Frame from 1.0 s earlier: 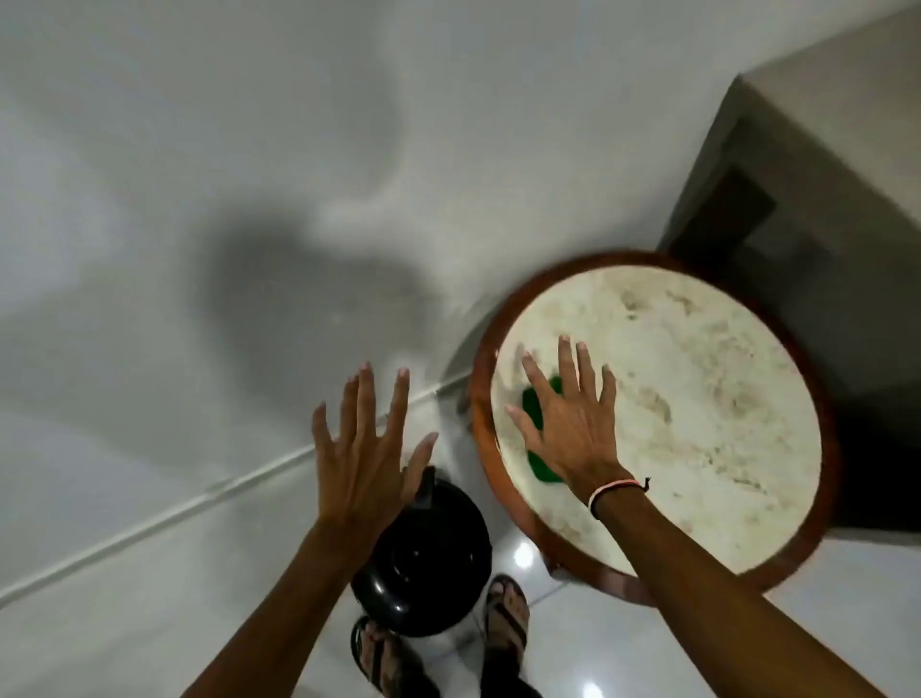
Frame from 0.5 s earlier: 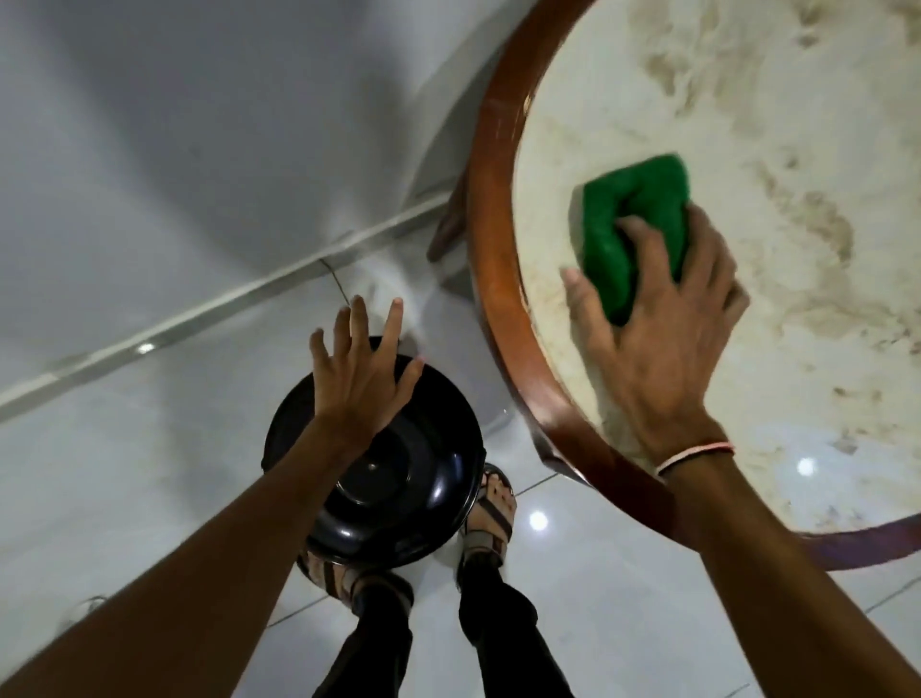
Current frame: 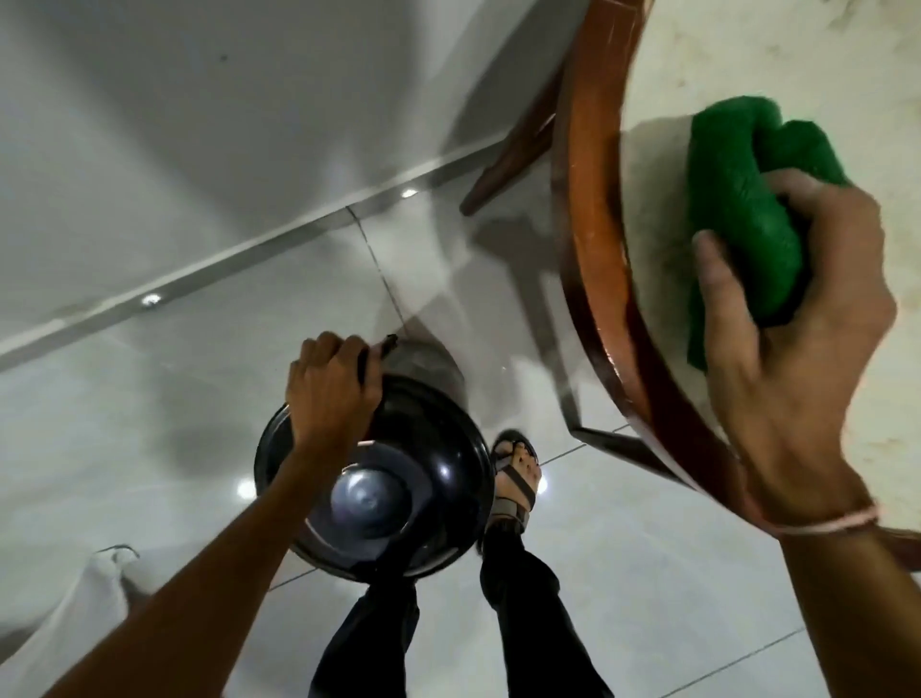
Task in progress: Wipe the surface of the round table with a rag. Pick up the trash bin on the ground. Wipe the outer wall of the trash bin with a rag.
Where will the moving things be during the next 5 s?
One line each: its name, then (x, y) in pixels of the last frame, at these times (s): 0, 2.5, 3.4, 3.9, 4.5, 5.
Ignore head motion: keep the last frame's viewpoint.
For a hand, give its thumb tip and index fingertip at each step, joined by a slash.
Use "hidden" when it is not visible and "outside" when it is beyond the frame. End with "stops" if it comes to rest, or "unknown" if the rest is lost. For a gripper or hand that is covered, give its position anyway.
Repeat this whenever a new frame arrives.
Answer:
green rag: (755, 216) (393, 430) (433, 472) (347, 504) (424, 497) (437, 391)
black lidded trash bin: (374, 472) (314, 501) (357, 557) (359, 572) (360, 573) (332, 540)
left hand: (371, 351)/(359, 362) (183, 492)/(156, 455) (375, 603)/(323, 529) (369, 656)/(326, 567) (411, 651)/(397, 633) (347, 458)/(330, 481)
right hand: (720, 239)/(749, 201) (388, 444)/(395, 417) (423, 462)/(418, 446) (346, 527)/(338, 494) (418, 512)/(418, 486) (476, 369)/(438, 365)

